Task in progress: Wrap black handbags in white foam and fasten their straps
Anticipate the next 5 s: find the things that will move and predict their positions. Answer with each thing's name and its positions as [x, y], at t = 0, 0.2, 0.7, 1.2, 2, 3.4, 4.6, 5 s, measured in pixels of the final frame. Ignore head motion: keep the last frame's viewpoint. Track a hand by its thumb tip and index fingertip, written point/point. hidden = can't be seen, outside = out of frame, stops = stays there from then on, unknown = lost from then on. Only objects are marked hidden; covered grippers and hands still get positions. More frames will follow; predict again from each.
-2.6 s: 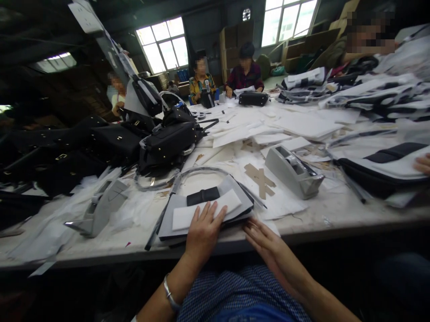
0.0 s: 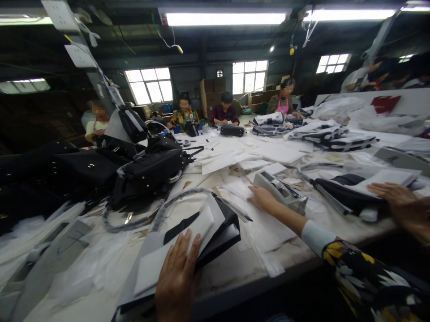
black handbag with white foam wrapping: [183, 246] [180, 246] [179, 232] [174, 236] [177, 239] [199, 247] [190, 253] [190, 253]
thin white foam strip: [242, 197] [243, 199] [242, 237] [239, 238] [235, 291] [230, 242] [233, 277] [222, 255]
left hand: [193, 261]/[198, 238] [189, 258]/[190, 236] [178, 252]/[164, 233] [177, 253]/[162, 232] [181, 252]/[169, 230] [222, 263]/[229, 247] [210, 265]/[216, 247] [216, 268]/[224, 248]
right hand: [247, 196]/[247, 190] [248, 197]/[251, 197] [219, 211]/[221, 206] [244, 188]/[243, 184] [225, 244]/[222, 238] [200, 205]/[204, 205] [242, 255]/[219, 250] [235, 242]/[224, 244]

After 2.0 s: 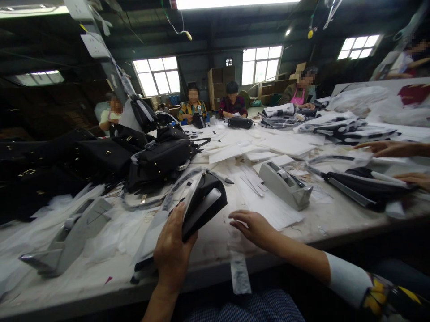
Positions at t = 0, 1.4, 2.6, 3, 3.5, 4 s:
black handbag with white foam wrapping: [188, 215] [206, 225] [199, 229] stops
thin white foam strip: [238, 259] [234, 224] [237, 246] [228, 228] stops
left hand: [191, 227]/[182, 206] [227, 239]/[234, 225] [217, 240]/[222, 225] [221, 243]/[230, 227] stops
right hand: [230, 224]/[227, 219] [207, 192]/[210, 192] [245, 233]/[225, 227] [240, 220]/[230, 222] [215, 212]/[217, 212] [229, 218]/[222, 216]

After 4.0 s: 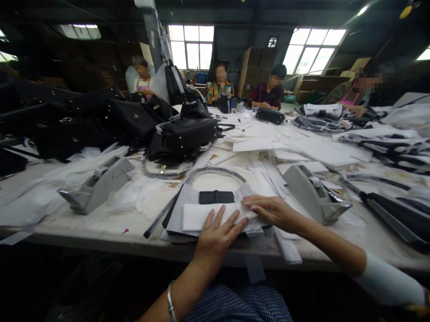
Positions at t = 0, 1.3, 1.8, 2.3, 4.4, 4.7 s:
thin white foam strip: [252, 222] [255, 239] [253, 257] [257, 255] [249, 214] [249, 214]
left hand: [234, 231]/[247, 220] [245, 230]/[249, 224] [244, 230]/[248, 224] [245, 230]/[248, 225] [235, 225]/[246, 218] [236, 226]/[247, 220]
right hand: [250, 211]/[241, 207] [264, 274]/[256, 252] [264, 278]/[249, 271] [275, 265]/[257, 263] unknown

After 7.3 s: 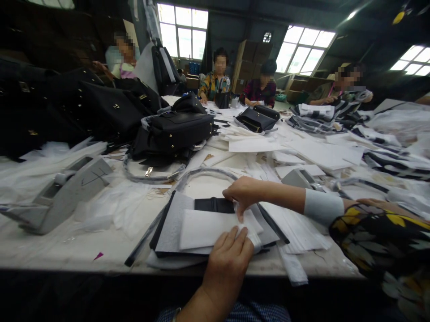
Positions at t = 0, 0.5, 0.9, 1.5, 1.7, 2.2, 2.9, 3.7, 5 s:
black handbag with white foam wrapping: [215, 225] [215, 225] [215, 225] [211, 226] [213, 225] [216, 226] [213, 216] [217, 201] [218, 193]
thin white foam strip: [250, 228] [247, 224] [249, 227] [250, 238] [249, 238] [255, 235] [244, 203] [249, 193] [247, 183]
left hand: [250, 248]/[250, 244] [250, 248]/[250, 242] [247, 247]/[250, 241] [246, 248]/[251, 241] [233, 252]/[246, 238] [192, 251]/[206, 234] [188, 247]/[196, 224] [190, 238]/[200, 218] [196, 227]/[203, 207]
right hand: [238, 220]/[231, 203] [230, 204]/[231, 199] [232, 217]/[225, 199] [243, 226]/[231, 215] [243, 226]/[231, 215] [261, 243]/[253, 244] [218, 261]/[214, 242] [257, 227]/[257, 212] unknown

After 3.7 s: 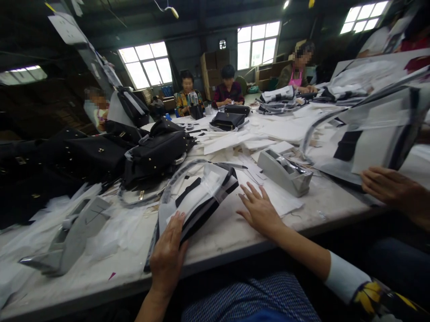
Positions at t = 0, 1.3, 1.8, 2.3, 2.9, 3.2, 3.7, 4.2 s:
black handbag with white foam wrapping: [196, 199] [195, 192] [208, 212] [206, 215] [213, 215] [217, 211] [220, 210] [213, 217]
thin white foam strip: [220, 184] [216, 176] hidden hidden hidden [239, 195] [241, 196] hidden
thin white foam strip: [247, 190] hidden [232, 258] [192, 181] [188, 184] [238, 251] [235, 254] [234, 245]
left hand: [182, 236]/[182, 216] [186, 226]/[182, 207] [205, 236]/[213, 220] [215, 240]/[222, 224] [217, 243]/[224, 225] [218, 244]/[219, 231] stops

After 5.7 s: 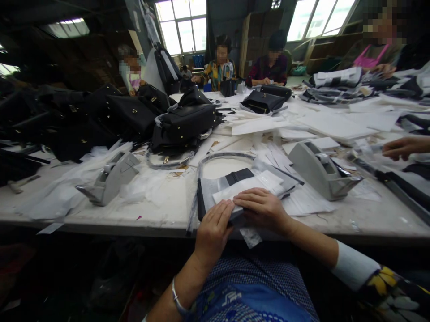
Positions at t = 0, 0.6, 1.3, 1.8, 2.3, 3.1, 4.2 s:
black handbag with white foam wrapping: [241, 191] [241, 191] [230, 196] [234, 196] [241, 195] [248, 194] [242, 191]
thin white foam strip: [271, 182] [273, 180] hidden hidden hidden [280, 192] [275, 186]
thin white foam strip: [236, 210] [228, 198] [224, 198] [225, 198] [229, 198] [233, 231] [231, 201]
left hand: [234, 222]/[234, 204] [231, 215]/[237, 206] [230, 215]/[236, 206] [230, 215]/[236, 206] [230, 214]/[238, 205] [231, 211]/[237, 204] [226, 217]/[232, 211]
right hand: [241, 211]/[233, 202] [235, 198]/[228, 187] [211, 181]/[215, 187] [217, 180]/[217, 182] [224, 180]/[214, 173] [243, 260]/[231, 257] [229, 193]/[226, 196]

